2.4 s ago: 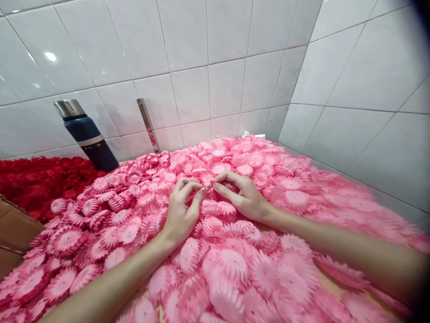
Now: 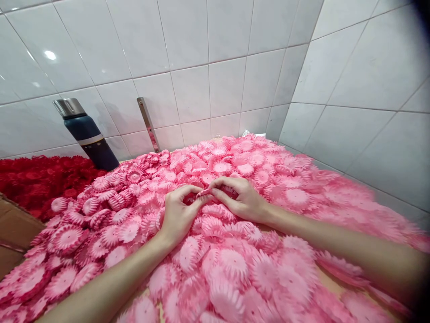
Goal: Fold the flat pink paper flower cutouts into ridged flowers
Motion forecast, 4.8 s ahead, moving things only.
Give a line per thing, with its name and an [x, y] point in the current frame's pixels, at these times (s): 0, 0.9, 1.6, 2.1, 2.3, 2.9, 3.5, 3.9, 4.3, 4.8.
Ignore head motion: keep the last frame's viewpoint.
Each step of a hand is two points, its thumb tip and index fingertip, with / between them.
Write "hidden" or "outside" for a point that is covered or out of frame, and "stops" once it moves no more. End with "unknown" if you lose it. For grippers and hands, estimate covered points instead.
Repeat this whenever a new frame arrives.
pink paper flower cutout stack: [204, 192] [205, 188] [205, 187] [205, 189] [207, 189] [211, 186] [218, 188] [217, 188] [212, 187] [213, 187]
right hand: [214, 191]/[209, 193] [211, 193]/[210, 195] [212, 194]/[206, 194] [213, 195]/[207, 197] [213, 194]/[206, 195] [213, 186]/[212, 191] [211, 197]/[225, 205] [213, 196]/[212, 191] [214, 190]/[208, 190] [215, 183]/[212, 196]

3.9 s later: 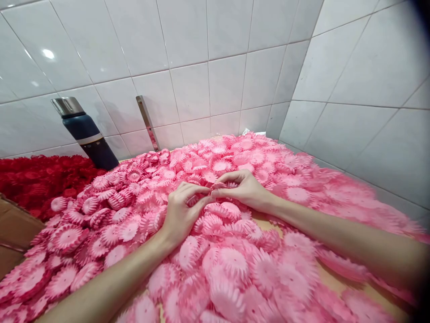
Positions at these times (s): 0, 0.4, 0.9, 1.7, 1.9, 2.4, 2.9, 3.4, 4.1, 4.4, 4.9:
pink paper flower cutout stack: [217, 187] [212, 186] [213, 185] [210, 189] [210, 189] [212, 186] [210, 184] [208, 185] [213, 180] [212, 185] [213, 188]
left hand: [213, 198]/[214, 195] [213, 198]/[212, 188] [214, 196]/[213, 186] [213, 197]/[215, 196] [212, 196]/[213, 197] [209, 192]/[208, 198] [203, 189]/[205, 189] [210, 191]/[211, 188] [208, 191]/[207, 179] [209, 191]/[209, 182] [214, 196]/[214, 192]
right hand: [213, 195]/[212, 190] [214, 188]/[208, 189] [215, 181]/[212, 195] [212, 189]/[213, 192] [214, 188]/[215, 196] [218, 176]/[222, 189] [220, 174]/[217, 167] [211, 185]/[211, 190] [214, 186]/[212, 187] [211, 189]/[211, 188] [213, 183]/[212, 191]

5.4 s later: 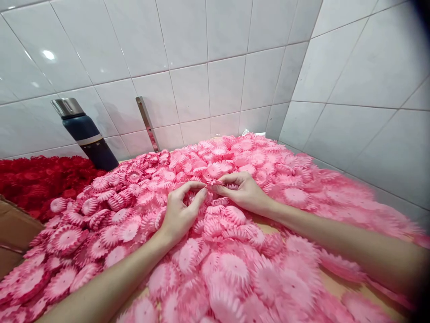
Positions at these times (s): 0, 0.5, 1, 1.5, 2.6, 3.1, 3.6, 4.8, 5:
pink paper flower cutout stack: [211, 189] [210, 189] [210, 193] [212, 195] [211, 191] [206, 192] [205, 192] [202, 188] [198, 183]
left hand: [206, 191]/[209, 188] [207, 190]/[210, 194] [212, 195]/[217, 196] [213, 198]/[215, 203] [210, 196]/[210, 192] [204, 189]/[201, 204] [208, 188]/[203, 211] [199, 189]/[199, 192] [195, 186]/[195, 188]
right hand: [211, 189]/[212, 194] [212, 188]/[228, 200] [210, 199]/[227, 207] [209, 202]/[223, 208] [214, 182]/[211, 195] [209, 199]/[208, 198] [210, 198]/[206, 195] [219, 173]/[218, 178] [226, 165]/[226, 175]

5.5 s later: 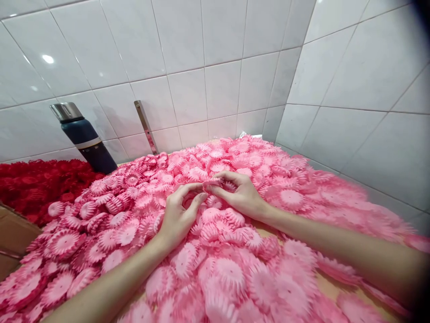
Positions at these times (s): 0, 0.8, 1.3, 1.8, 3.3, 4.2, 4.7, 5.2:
pink paper flower cutout stack: [209, 186] [206, 186] [204, 188] [207, 189] [209, 199] [191, 188] [208, 190] [206, 188]
left hand: [206, 195]/[206, 187] [205, 192]/[206, 192] [203, 195]/[204, 188] [205, 193]/[203, 189] [211, 203]/[215, 204] [185, 187]/[188, 191] [206, 194]/[204, 192] [202, 193]/[202, 188]
right hand: [209, 187]/[209, 184] [209, 189]/[204, 184] [208, 192]/[206, 192] [209, 188]/[212, 195] [207, 197]/[226, 206] [217, 177]/[219, 188] [210, 193]/[212, 202] [209, 191]/[212, 197]

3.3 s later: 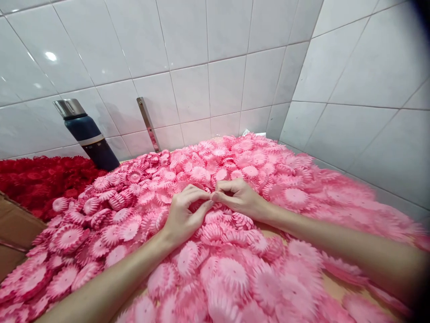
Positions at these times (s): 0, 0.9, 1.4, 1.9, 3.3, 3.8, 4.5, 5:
pink paper flower cutout stack: [212, 196] [194, 186] [211, 187] [209, 186] hidden hidden hidden hidden
pink paper flower cutout stack: hidden hidden hidden hidden hidden hidden [145, 157] [121, 173]
left hand: [214, 201]/[219, 202] [188, 184]/[191, 188] [209, 192]/[207, 189] [205, 191]/[205, 186] [198, 197]/[203, 197] [202, 203]/[213, 195] stops
right hand: [210, 195]/[229, 204] [220, 174]/[223, 186] [213, 191]/[215, 200] [212, 188]/[215, 195] [213, 182]/[211, 179] [151, 171]/[171, 174] [143, 156]/[150, 160] [116, 168]/[124, 174]

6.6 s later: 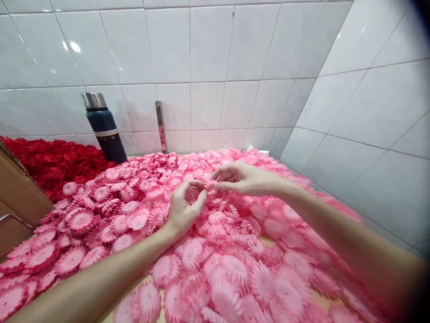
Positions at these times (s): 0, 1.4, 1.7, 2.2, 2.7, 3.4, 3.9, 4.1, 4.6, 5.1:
left hand: [206, 191]/[207, 189] [211, 191]/[215, 188] [215, 193]/[213, 182] [211, 191]/[213, 192] [211, 188]/[212, 185] [209, 188]/[207, 178] [208, 185]/[207, 174] [213, 189]/[207, 172] [213, 194]/[209, 179] [216, 196]/[213, 180]
right hand: [215, 190]/[212, 189] [217, 188]/[214, 189] [216, 190]/[214, 187] [216, 188]/[216, 187] [219, 186]/[219, 192] [221, 180]/[219, 180] [220, 189]/[220, 192] [223, 181]/[233, 201] [223, 188]/[224, 193] [223, 191]/[220, 192]

